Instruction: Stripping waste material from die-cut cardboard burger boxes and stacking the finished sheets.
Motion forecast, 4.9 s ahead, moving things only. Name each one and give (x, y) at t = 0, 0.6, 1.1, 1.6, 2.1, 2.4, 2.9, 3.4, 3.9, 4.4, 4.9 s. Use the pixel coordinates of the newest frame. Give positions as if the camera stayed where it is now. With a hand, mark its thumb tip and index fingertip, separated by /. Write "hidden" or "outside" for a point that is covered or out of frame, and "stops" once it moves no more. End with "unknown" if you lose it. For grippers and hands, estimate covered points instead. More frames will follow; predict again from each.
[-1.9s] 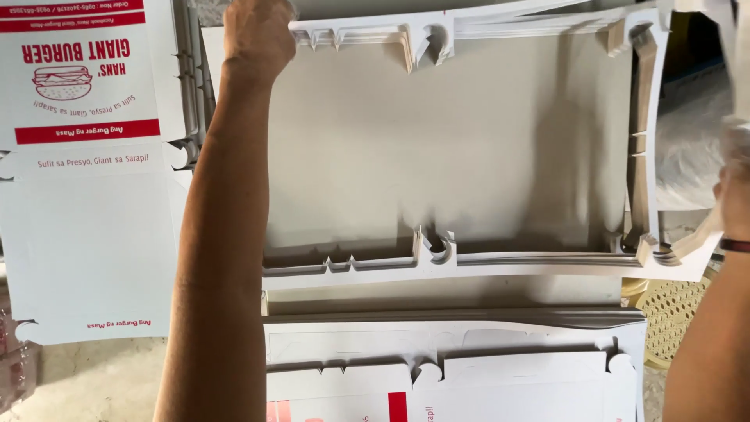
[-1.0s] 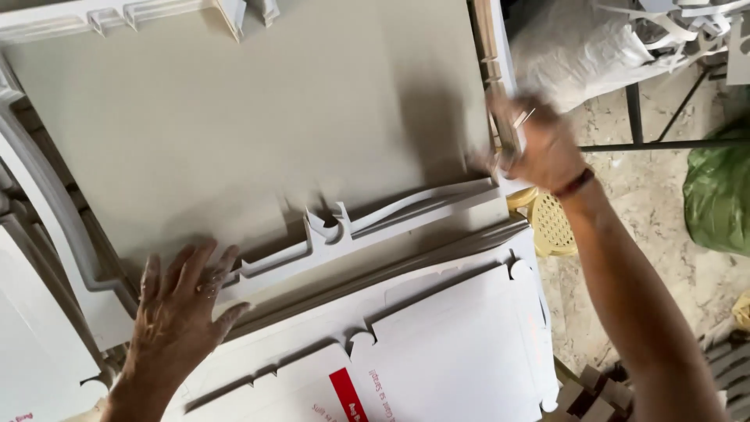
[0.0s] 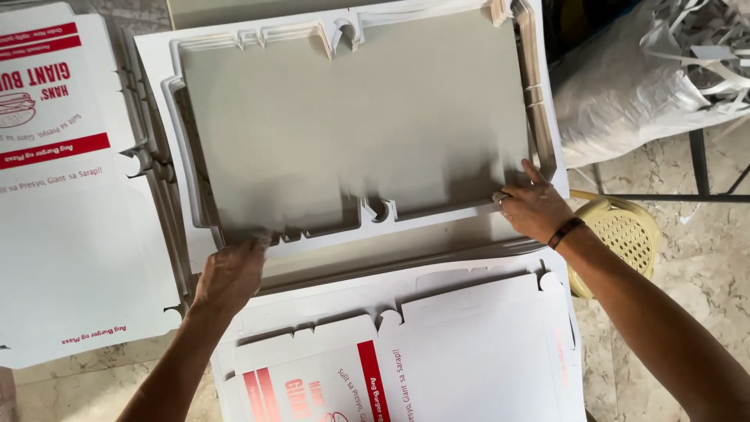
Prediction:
white cardboard waste frames: (357, 129) (373, 116) (357, 120) (359, 116) (378, 115) (391, 113) (363, 148) stops
bundle of trimmed burger box blanks: (410, 363) (410, 363) (410, 363) (410, 363) (410, 363) (410, 363) (410, 363) (402, 371) (388, 395) outside (157, 341)
left hand: (258, 254)/(261, 250) (335, 52)/(333, 10) (353, 19)/(366, 5) (368, 26)/outside (193, 200)/(181, 188) (197, 206)/(178, 190) outside outside outside outside outside
right hand: (498, 208)/(501, 199) (446, 224)/(441, 199) (444, 223)/(441, 202) (444, 224)/(441, 203) (446, 222)/(451, 209) (448, 229)/(447, 203) (543, 385)/(569, 360) (547, 379)/(563, 359) (547, 421)/(558, 404) outside outside/(397, 414)

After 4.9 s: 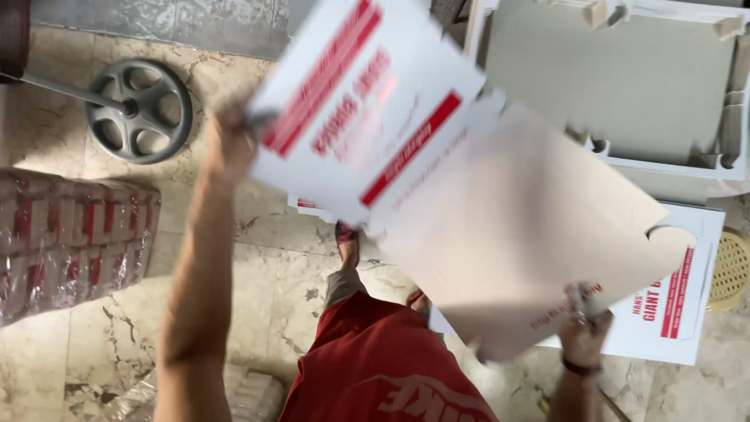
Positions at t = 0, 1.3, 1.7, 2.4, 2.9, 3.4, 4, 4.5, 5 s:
bundle of trimmed burger box blanks: (451, 176) (352, 77) (372, 120) stops
bundle of bordered burger box sheets: (656, 293) (656, 293) (656, 293) (681, 311) (709, 311) (662, 287) (736, 346) (677, 338) (729, 348)
left hand: (260, 112)/(262, 86) (293, 169)/(270, 160) (352, 230)/(348, 219) (440, 296)/(435, 289) (451, 313)/(431, 293) (510, 318)/(510, 314) (525, 317)/(524, 314) (448, 323)/(411, 317) (658, 328)/(620, 286)
right hand: (567, 307)/(571, 292) (361, 244)/(364, 250) (469, 347)/(460, 359) (688, 356)/(682, 352) (681, 346)/(677, 343) (729, 364)/(681, 353) (714, 342)/(690, 329) (670, 350)/(656, 342) (702, 356)/(684, 345)

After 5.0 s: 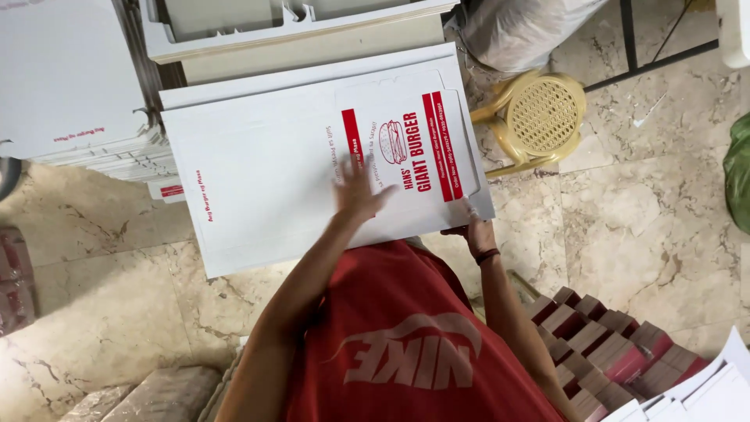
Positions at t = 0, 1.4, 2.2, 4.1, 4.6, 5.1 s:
bundle of bordered burger box sheets: (328, 164) (325, 168) (318, 151) (331, 163) (328, 157) (326, 155)
left hand: (393, 183)/(355, 155) (370, 109)/(367, 67) (377, 155)/(400, 114) (322, 231)/(350, 199) (324, 231)/(348, 197) (320, 231)/(344, 196)
right hand: (463, 198)/(458, 195) (454, 100)/(460, 129) (404, 54)/(421, 70) unknown

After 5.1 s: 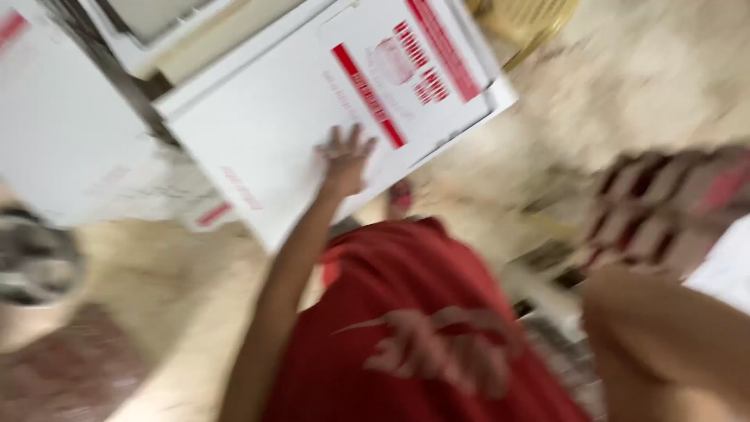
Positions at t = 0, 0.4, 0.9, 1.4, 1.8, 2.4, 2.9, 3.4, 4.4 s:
left hand: (362, 185)/(372, 143) (363, 188)/(392, 158) (404, 161)/(406, 136) (379, 171)/(393, 134) (375, 172)/(394, 126) (363, 163)/(386, 124) (354, 170)/(378, 132) (344, 165)/(364, 127) (273, 235)/(279, 181)

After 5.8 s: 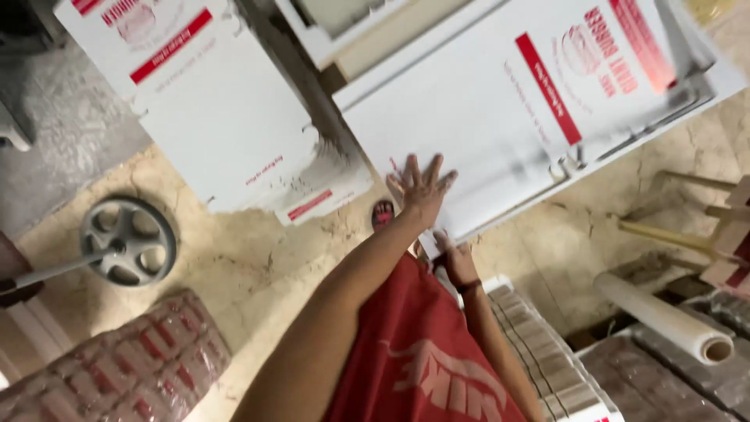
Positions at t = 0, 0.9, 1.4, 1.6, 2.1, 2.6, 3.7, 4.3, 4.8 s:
bundle of bordered burger box sheets: (533, 105) (516, 114) (534, 166) (563, 208) (650, 242) (578, 165) (515, 118) (507, 116) (512, 99)
left hand: (435, 193)/(455, 167) (412, 135)/(419, 100) (416, 178)/(417, 180) (458, 251)/(455, 245) (507, 187)/(514, 191) (447, 215)/(444, 205) (485, 211)/(480, 212) (659, 103)/(660, 64) (678, 81)/(677, 39)
right hand: (427, 236)/(430, 233) (428, 253)/(425, 258) (541, 269)/(540, 265) (629, 301)/(625, 296) outside outside (677, 72)/(679, 83) (688, 72)/(686, 82) (680, 84)/(708, 83)

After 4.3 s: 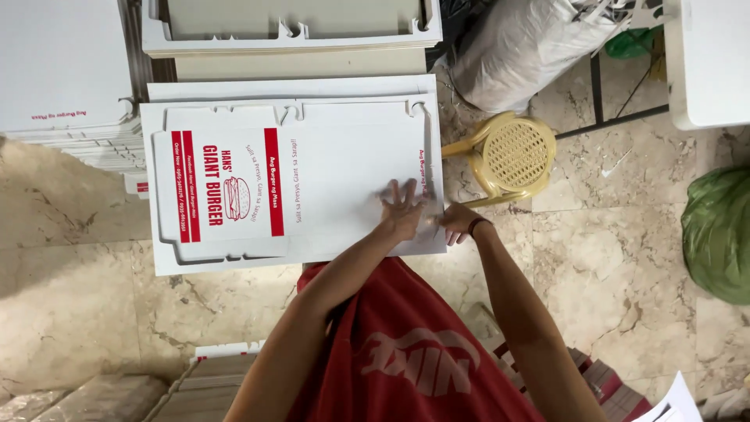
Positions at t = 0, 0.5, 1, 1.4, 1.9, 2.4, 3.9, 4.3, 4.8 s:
left hand: (406, 233)/(421, 205) (414, 220)/(428, 190) (413, 216)/(426, 187) (399, 234)/(417, 198) (406, 226)/(426, 196) (400, 209)/(411, 183) (300, 241)/(324, 203) (297, 239)/(329, 217) (306, 241)/(325, 236)
right hand: (435, 220)/(439, 228) (428, 226)/(446, 235) (421, 230)/(434, 251) (423, 234)/(415, 241) (434, 237)/(422, 248) (446, 252)/(437, 259) (306, 252)/(303, 272) (316, 249)/(309, 264) (298, 241)/(299, 264)

